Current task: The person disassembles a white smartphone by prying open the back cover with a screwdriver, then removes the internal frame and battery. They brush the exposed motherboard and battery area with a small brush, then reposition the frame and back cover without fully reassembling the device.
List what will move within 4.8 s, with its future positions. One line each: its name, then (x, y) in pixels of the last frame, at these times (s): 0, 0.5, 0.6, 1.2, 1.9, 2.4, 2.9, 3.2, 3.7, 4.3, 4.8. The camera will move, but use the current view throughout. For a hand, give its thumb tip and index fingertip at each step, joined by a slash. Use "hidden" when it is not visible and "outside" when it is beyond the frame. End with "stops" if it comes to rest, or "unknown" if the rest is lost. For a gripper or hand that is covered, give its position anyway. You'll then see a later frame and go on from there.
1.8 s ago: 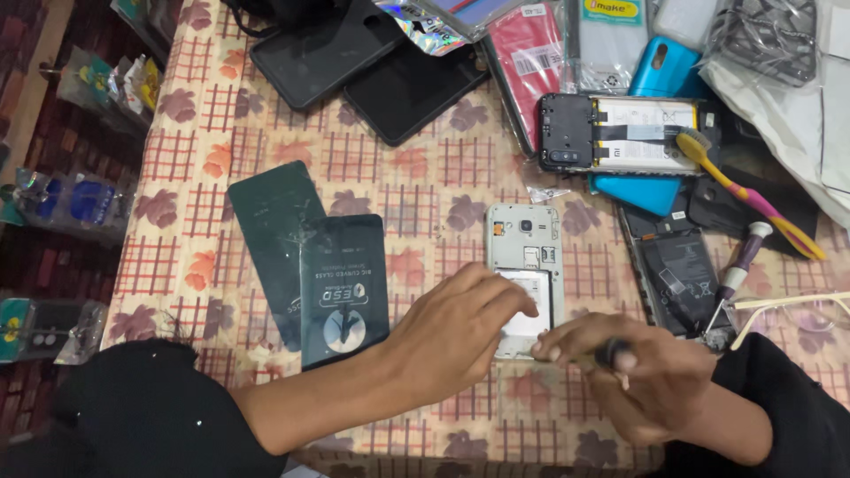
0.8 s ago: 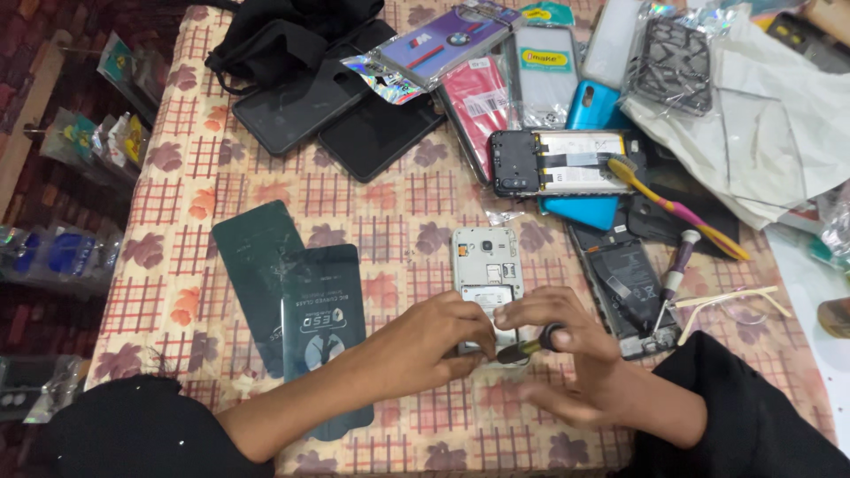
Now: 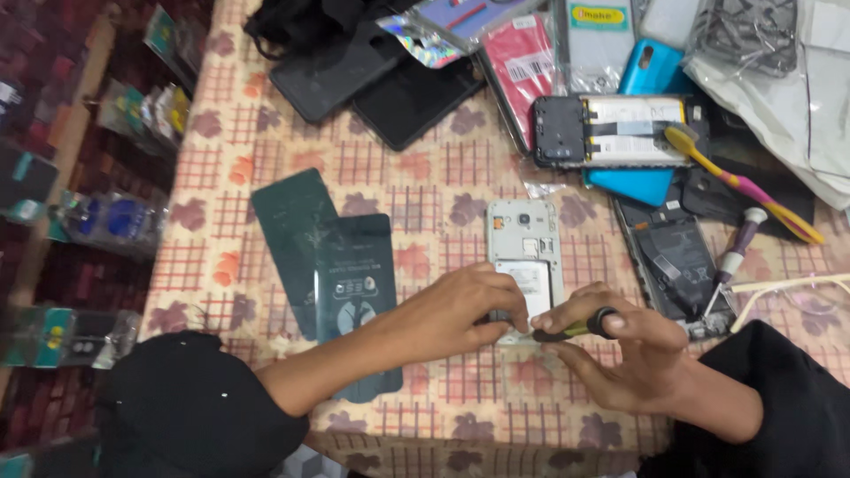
yellow-green and black screwdriver: (574, 328) (580, 333) (580, 333) (577, 343) (578, 347) (570, 350) (579, 336) (571, 345) (576, 334) (595, 332) (626, 314)
left hand: (503, 334)/(517, 327) (501, 335)/(513, 326) (501, 333)/(513, 326) (504, 334)/(513, 329) (501, 336)/(512, 331) (505, 339)/(512, 330) (507, 338)/(514, 321) (509, 335)/(513, 324) (507, 358)/(513, 324) (518, 341)/(519, 315) (513, 344)/(514, 315)
right hand: (551, 345)/(608, 313) (555, 352)/(622, 319) (554, 348)/(619, 317) (551, 361)/(604, 331) (551, 360)/(603, 341) (553, 362)/(596, 352) (557, 360)/(601, 324) (558, 358)/(620, 338) (546, 352)/(615, 318) (556, 349)/(605, 311) (587, 325)/(675, 291)

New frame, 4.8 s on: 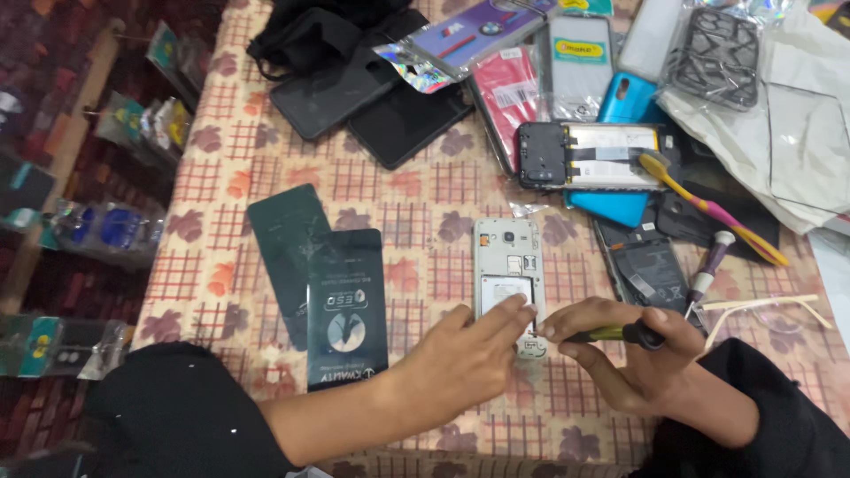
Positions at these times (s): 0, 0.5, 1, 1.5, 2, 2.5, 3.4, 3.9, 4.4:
yellow-green and black screwdriver: (602, 333) (581, 319) (557, 317) (547, 326) (557, 303) (569, 318) (591, 347) (591, 350) (580, 357)
left hand: (496, 364)/(497, 335) (494, 368)/(494, 334) (496, 376)/(495, 327) (496, 369)/(493, 329) (482, 371)/(489, 346) (435, 253)/(428, 234) (425, 254)/(436, 230) (478, 296)/(501, 238) (490, 346)/(525, 255)
right hand: (567, 344)/(644, 311) (559, 332)/(610, 293) (547, 332)/(570, 290) (536, 337)/(559, 310) (545, 325)/(579, 289) (548, 327)/(602, 306) (634, 337)/(562, 349) (663, 343)/(558, 352) (644, 356)/(554, 362)

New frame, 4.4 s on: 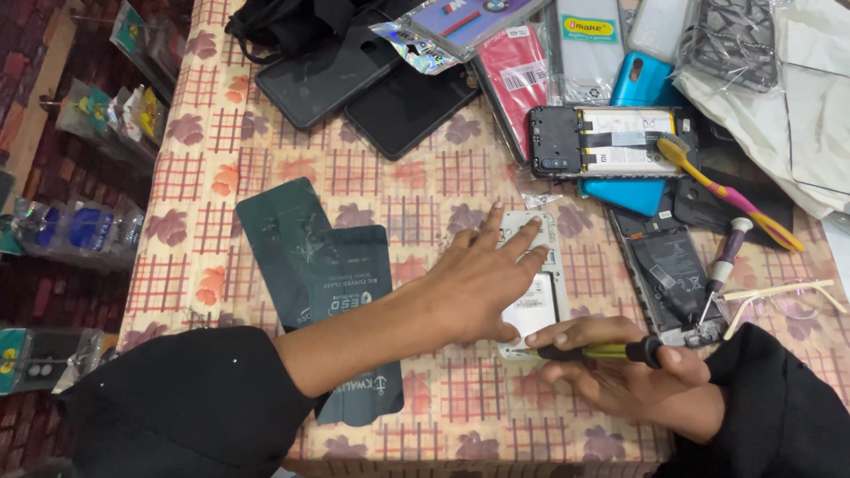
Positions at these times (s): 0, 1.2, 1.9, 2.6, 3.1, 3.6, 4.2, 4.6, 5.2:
yellow-green and black screwdriver: (598, 351) (579, 368) (569, 353) (571, 346) (572, 354) (573, 353) (553, 358) (557, 367) (568, 363)
right hand: (666, 350)/(570, 355) (566, 370)/(556, 335) (561, 364)/(609, 342) (557, 379)/(616, 345) (561, 367)/(619, 340) (547, 384)/(622, 362) (532, 400)/(584, 356) (532, 403)/(602, 365) (537, 378)/(571, 357)

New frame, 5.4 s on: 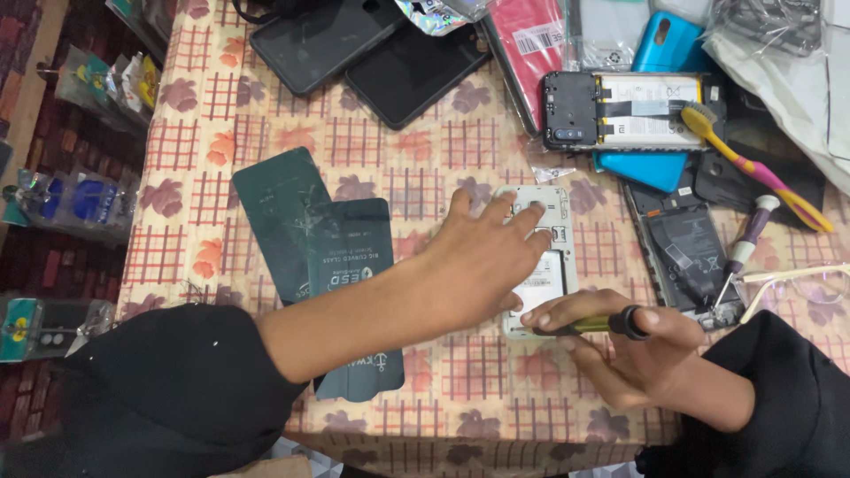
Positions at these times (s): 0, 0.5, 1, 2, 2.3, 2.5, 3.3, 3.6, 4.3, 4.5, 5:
yellow-green and black screwdriver: (584, 324) (693, 325) (755, 228) (717, 235) (710, 240) (701, 244) (662, 319) (609, 342) (598, 338) (596, 340) (546, 334)
left hand: (509, 309)/(547, 231) (504, 314)/(519, 296) (518, 344)/(558, 303) (529, 348)/(572, 301) (521, 354)/(557, 318) (513, 353)/(544, 313) (499, 325)/(509, 312) (498, 319)/(507, 311) (499, 320)/(507, 312) (499, 316)/(506, 312) (507, 315)/(510, 307)
right hand: (568, 336)/(634, 293) (630, 323)/(820, 338) (771, 238)/(810, 200) (666, 251)/(801, 232) (660, 254)/(801, 237) (651, 255)/(772, 243) (630, 327)/(764, 299) (588, 348)/(668, 340) (574, 352)/(636, 337) (575, 356)/(647, 339) (561, 345)/(557, 340)

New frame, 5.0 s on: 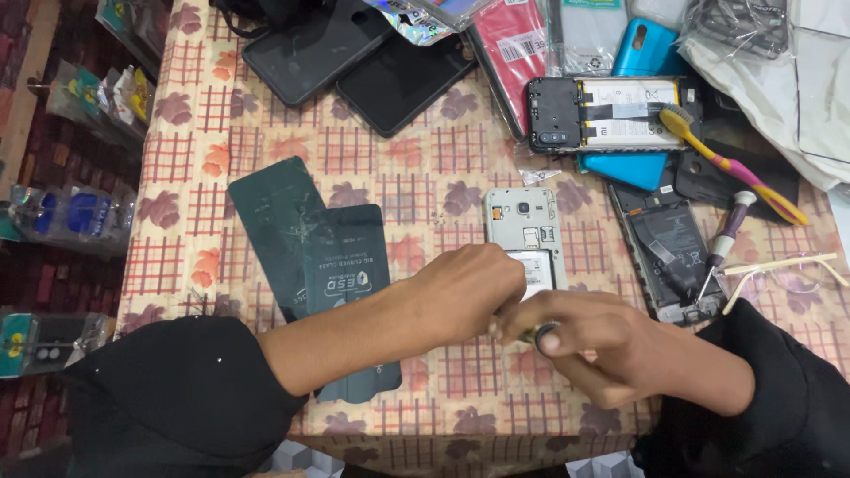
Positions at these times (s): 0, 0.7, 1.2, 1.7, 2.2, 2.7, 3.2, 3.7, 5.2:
yellow-green and black screwdriver: (534, 335) (558, 336) (654, 299) (619, 288) (618, 289) (618, 297) (605, 297) (600, 295) (588, 308)
left hand: (496, 317)/(499, 309) (488, 321)/(498, 314) (499, 331)/(491, 320) (492, 368)/(487, 358) (521, 361)/(496, 329) (516, 350)/(497, 317) (512, 348)/(500, 308) (484, 356)/(486, 338) (494, 374)/(493, 361)
right hand: (548, 344)/(543, 339) (543, 357)/(582, 334) (624, 317)/(728, 301) (591, 298)/(686, 284) (588, 299)/(677, 289) (587, 301)/(678, 301) (577, 305)/(653, 294) (572, 305)/(635, 292) (561, 316)/(630, 308)

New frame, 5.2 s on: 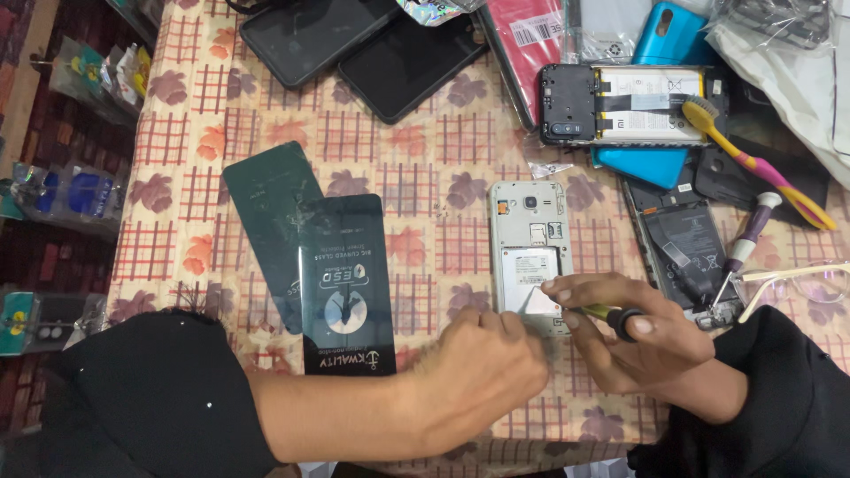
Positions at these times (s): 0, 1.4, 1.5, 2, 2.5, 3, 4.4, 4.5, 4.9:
yellow-green and black screwdriver: (595, 308) (601, 294) (600, 294) (596, 294) (595, 296) (631, 296) (585, 355) (595, 344) (586, 350)
left hand: (495, 371)/(495, 358) (523, 347)/(498, 343) (524, 348)/(494, 350) (524, 345)/(505, 332) (532, 355)/(504, 327) (505, 323)/(503, 306) (509, 326)/(507, 315) stops
right hand: (567, 315)/(639, 311) (575, 302)/(640, 285) (574, 299)/(641, 285) (577, 302)/(647, 291) (577, 307)/(644, 296) (599, 312)/(702, 284) (562, 363)/(626, 365) (581, 349)/(645, 330) (557, 378)/(635, 345)

